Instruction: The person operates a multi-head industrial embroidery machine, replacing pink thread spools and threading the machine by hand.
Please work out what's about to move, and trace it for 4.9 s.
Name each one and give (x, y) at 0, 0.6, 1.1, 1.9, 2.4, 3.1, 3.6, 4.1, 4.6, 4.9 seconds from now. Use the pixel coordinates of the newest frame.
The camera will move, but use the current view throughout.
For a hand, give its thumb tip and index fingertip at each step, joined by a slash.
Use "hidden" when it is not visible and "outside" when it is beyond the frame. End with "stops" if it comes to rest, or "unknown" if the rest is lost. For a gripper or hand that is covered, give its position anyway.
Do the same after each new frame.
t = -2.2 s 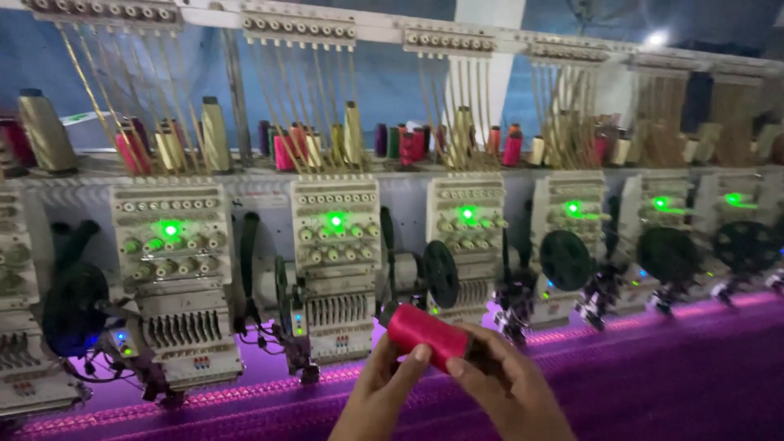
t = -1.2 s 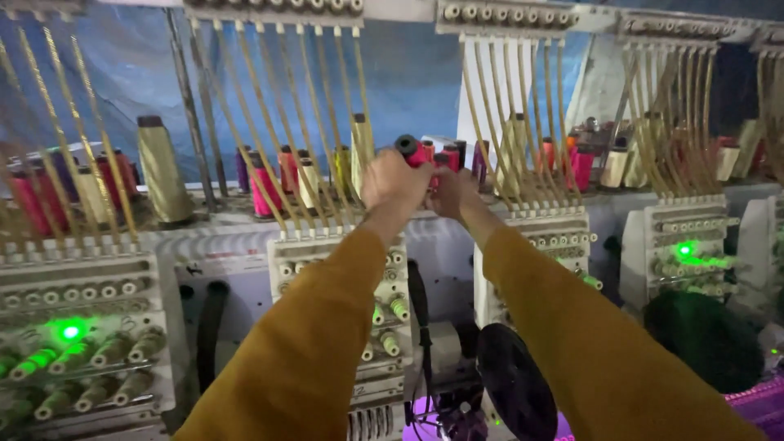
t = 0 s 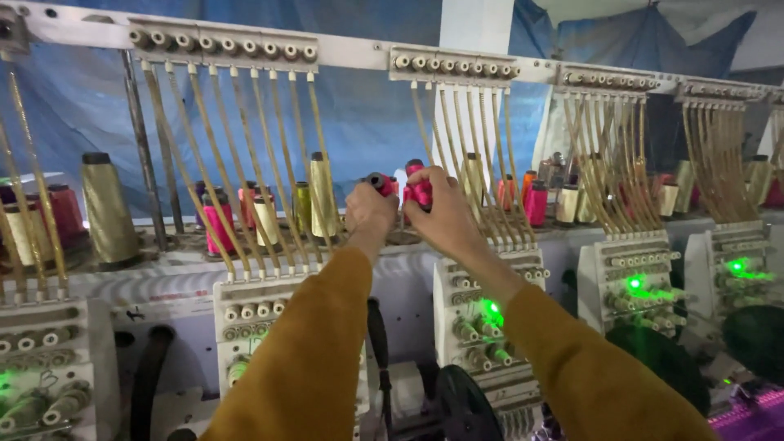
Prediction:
full pink thread spool: (382, 187) (401, 199) (398, 224) stops
nearly empty pink thread spool: (418, 186) (423, 192) (419, 222) (429, 327) (514, 343) (385, 202) (376, 224) (385, 226) (412, 226) (466, 203)
left hand: (395, 197)/(379, 199) (390, 197)/(382, 199) (383, 219)/(389, 215) (410, 305)/(421, 310) (369, 251)/(384, 252) (380, 241)/(382, 240) (364, 200)/(381, 196) (356, 207)/(375, 199) (365, 217)/(384, 217) (372, 243)/(388, 241)
right hand: (401, 204)/(406, 181) (408, 207)/(409, 185) (405, 221)/(418, 195) (445, 332)/(451, 326) (529, 360)/(516, 340) (377, 201)/(391, 171) (403, 193)/(417, 213) (400, 263)/(413, 227) (424, 222)/(434, 203) (525, 164)/(484, 182)

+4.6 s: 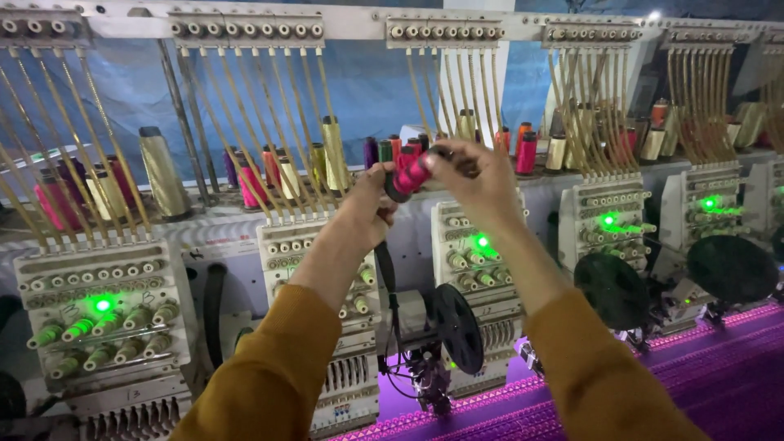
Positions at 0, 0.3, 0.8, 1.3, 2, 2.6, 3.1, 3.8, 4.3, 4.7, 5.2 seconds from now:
nearly empty pink thread spool: (418, 172) (456, 149) (498, 253) (510, 258) (424, 263) (422, 255) (443, 276) outside outside hidden hidden
left hand: (379, 168)/(395, 167) (385, 190)/(399, 188) (342, 214)/(348, 217) (324, 220)/(328, 221) (410, 221)/(415, 228) (404, 231)/(395, 245) (410, 246)/(392, 237) outside outside unknown
right hand: (427, 166)/(435, 151) (503, 115)/(473, 132) (460, 248)/(477, 235) (481, 268)/(500, 260) (388, 262)/(398, 266) (403, 260)/(414, 266) (423, 247)/(420, 258) outside/(476, 436) outside unknown

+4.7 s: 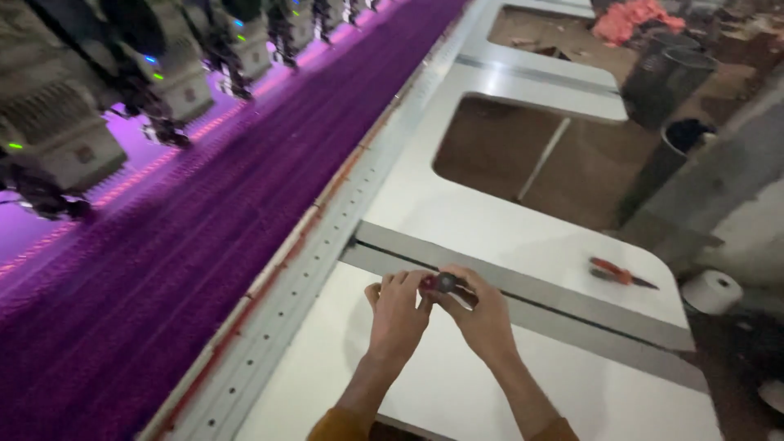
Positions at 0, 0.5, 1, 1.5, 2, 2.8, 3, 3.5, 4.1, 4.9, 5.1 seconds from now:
nearly empty pink thread spool: (439, 285) (446, 361) (460, 320) hidden hidden hidden hidden hidden hidden hidden hidden
left hand: (430, 295)/(431, 286) (431, 364)/(437, 350) (341, 269)/(338, 250) (152, 242)/(149, 237) (154, 228)/(145, 227) (134, 209)/(135, 208) (132, 215)/(137, 215) (170, 223)/(164, 209) (146, 238)/(148, 229) (168, 242)/(176, 232) (162, 252)/(178, 244)
right hand: (432, 295)/(438, 271) (446, 361)/(449, 336) (359, 264)/(371, 243) (195, 234)/(195, 218) (157, 210)/(156, 212) (136, 204)/(141, 207) (157, 213)/(153, 215) (152, 207)/(150, 221) (182, 243)/(179, 249) (206, 275)/(214, 269) (194, 246)/(188, 252)

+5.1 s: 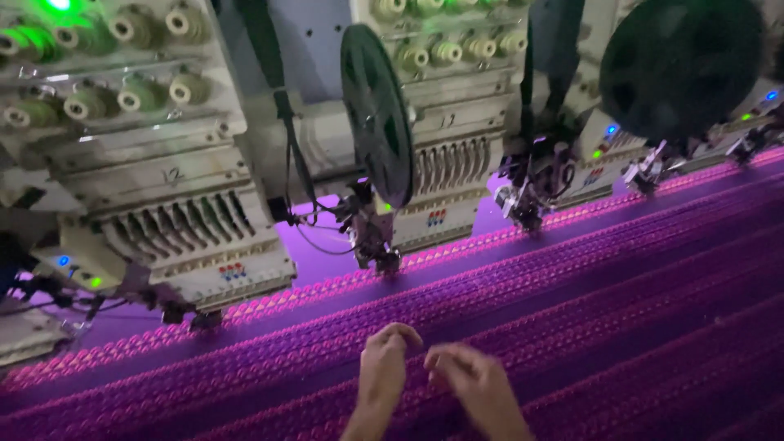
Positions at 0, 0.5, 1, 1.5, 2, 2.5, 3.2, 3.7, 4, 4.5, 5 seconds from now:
left hand: (399, 345)/(422, 344) (383, 387)/(392, 402) (395, 378)/(416, 384) (386, 335)/(406, 324) (422, 365)/(432, 372) (399, 325)/(410, 323) (424, 320)/(437, 318) (402, 322)/(414, 320) (405, 307)/(424, 296) (433, 357)/(442, 358) (410, 355)/(425, 350)
right hand: (435, 360)/(424, 360) (437, 325)/(417, 329) (439, 349)/(420, 355) (416, 348)/(401, 347) (435, 303)/(420, 299) (439, 310)/(427, 301) (416, 262)/(422, 266) (430, 278)/(427, 285) (438, 399)/(428, 398) (426, 246)/(421, 245) (418, 250)/(429, 272)

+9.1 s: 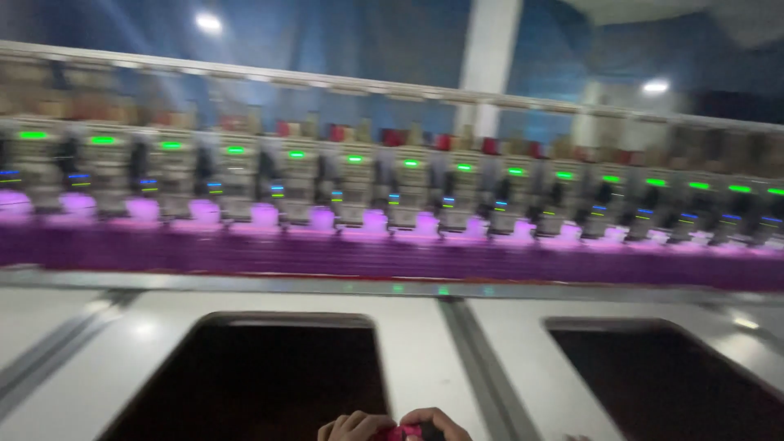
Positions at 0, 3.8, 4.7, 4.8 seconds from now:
nearly empty pink thread spool: (402, 434) hidden (31, 348) (31, 348)
left hand: (390, 437)/(393, 423) outside outside outside

